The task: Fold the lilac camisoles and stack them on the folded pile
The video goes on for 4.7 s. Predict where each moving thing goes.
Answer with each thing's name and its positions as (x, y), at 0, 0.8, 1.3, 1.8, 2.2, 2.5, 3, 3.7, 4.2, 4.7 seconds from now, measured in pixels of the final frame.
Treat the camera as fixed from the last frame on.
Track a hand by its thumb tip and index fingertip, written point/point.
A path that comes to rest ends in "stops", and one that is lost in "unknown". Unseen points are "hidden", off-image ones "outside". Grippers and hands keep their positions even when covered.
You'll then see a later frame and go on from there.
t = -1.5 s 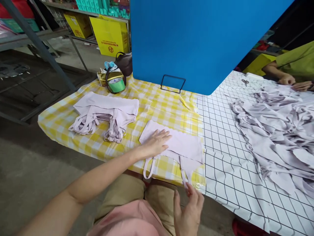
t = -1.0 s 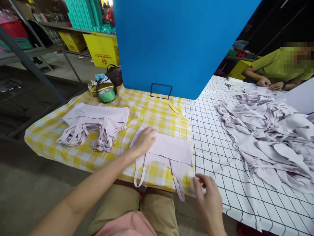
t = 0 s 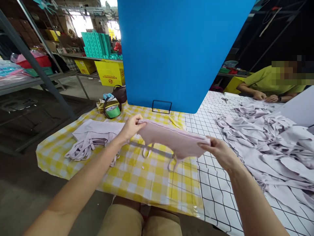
lilac camisole: (172, 140) (161, 183) (107, 161) (105, 132) (109, 131) (103, 130) stops
lilac camisole: hidden hidden hidden hidden hidden hidden hidden (274, 169) (257, 133) (209, 139)
left hand: (148, 123)/(140, 123) (121, 181)/(133, 182) (61, 135)/(67, 137) (83, 118)/(83, 122) (89, 121)/(89, 122) (83, 121)/(78, 114) (134, 149)/(137, 138) (150, 170)/(153, 160) (150, 170)/(153, 162) (183, 153)/(173, 133)
right hand: (198, 143)/(202, 145) (197, 205)/(190, 203) (142, 157)/(141, 164) (128, 123)/(129, 127) (129, 124)/(129, 125) (134, 175)/(135, 161) (179, 171)/(174, 162) (257, 164)/(250, 157) (292, 115)/(282, 119) (225, 105)/(229, 111)

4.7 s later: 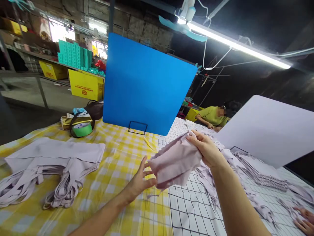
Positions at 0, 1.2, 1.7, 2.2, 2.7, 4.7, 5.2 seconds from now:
lilac camisole: (176, 163) (150, 188) (154, 189) (158, 215) (149, 202) (104, 204) hidden
left hand: (156, 177)/(147, 156) (153, 167)/(146, 179) (149, 167)/(143, 182) (151, 183)/(156, 174) (150, 188)/(154, 188) (36, 130)/(64, 151) unknown
right hand: (185, 136)/(187, 140) (167, 183)/(153, 191) (171, 176)/(172, 180) (169, 173)/(168, 175) (165, 171)/(164, 171) (172, 209)/(175, 213) unknown

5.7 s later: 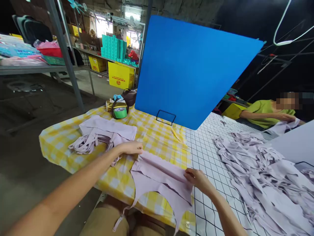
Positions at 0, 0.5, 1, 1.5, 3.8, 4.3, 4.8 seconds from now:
lilac camisole: (162, 177) (163, 166) (163, 167) (164, 168) (160, 167) (165, 166) (165, 166)
right hand: (184, 173)/(188, 180) (183, 159)/(180, 159) (182, 176)/(182, 166) (175, 159)/(172, 160) unknown

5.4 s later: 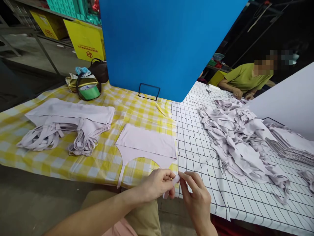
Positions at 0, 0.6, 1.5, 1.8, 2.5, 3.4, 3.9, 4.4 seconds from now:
left hand: (183, 181)/(178, 186) (163, 165)/(166, 164) (159, 149)/(159, 151) (159, 148)/(159, 151) (158, 149)/(157, 152) (131, 155)/(137, 145) (133, 166)/(136, 149) (134, 164)/(138, 150)
right hand: (183, 178)/(177, 175) (182, 175)/(176, 172) (166, 150)/(162, 149) (166, 150)/(160, 149) (163, 149)/(159, 150) (126, 204)/(128, 191) (129, 224)/(128, 230) (164, 183)/(163, 183)

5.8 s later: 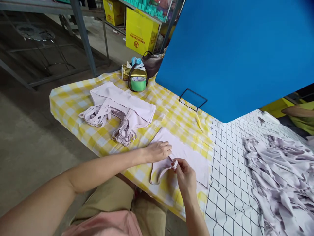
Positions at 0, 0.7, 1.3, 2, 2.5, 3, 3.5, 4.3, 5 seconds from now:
lilac camisole: (180, 155) (181, 154) (181, 154) (182, 155) (183, 161) (183, 162) (182, 160) (180, 158) (179, 172)
left hand: (168, 154)/(166, 156) (169, 154)/(169, 154) (169, 153)/(168, 154) (168, 154)/(166, 156) (165, 156)/(170, 156) (158, 154)/(169, 156) (177, 171)/(185, 169) (162, 132)/(160, 132) (142, 152)/(146, 159)
right hand: (175, 162)/(172, 162) (176, 157)/(172, 156) (176, 156)/(171, 154) (177, 155)/(173, 151) (165, 166)/(170, 160) (144, 208)/(152, 191) (183, 220)/(182, 218) (212, 164)/(217, 173) (211, 211)/(212, 213)

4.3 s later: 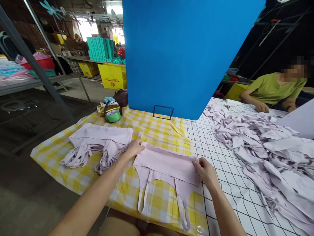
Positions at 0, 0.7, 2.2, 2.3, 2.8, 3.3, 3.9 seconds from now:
lilac camisole: (166, 167) (162, 180) (161, 174) (161, 174) (163, 164) (111, 139) (88, 137)
left hand: (144, 148)/(142, 149) (124, 175)/(130, 180) (139, 151)/(136, 155) (139, 150)/(136, 154) (136, 144)/(130, 149) (55, 116)/(64, 119) (64, 120)/(65, 125)
right hand: (193, 161)/(200, 167) (202, 207)/(204, 209) unknown

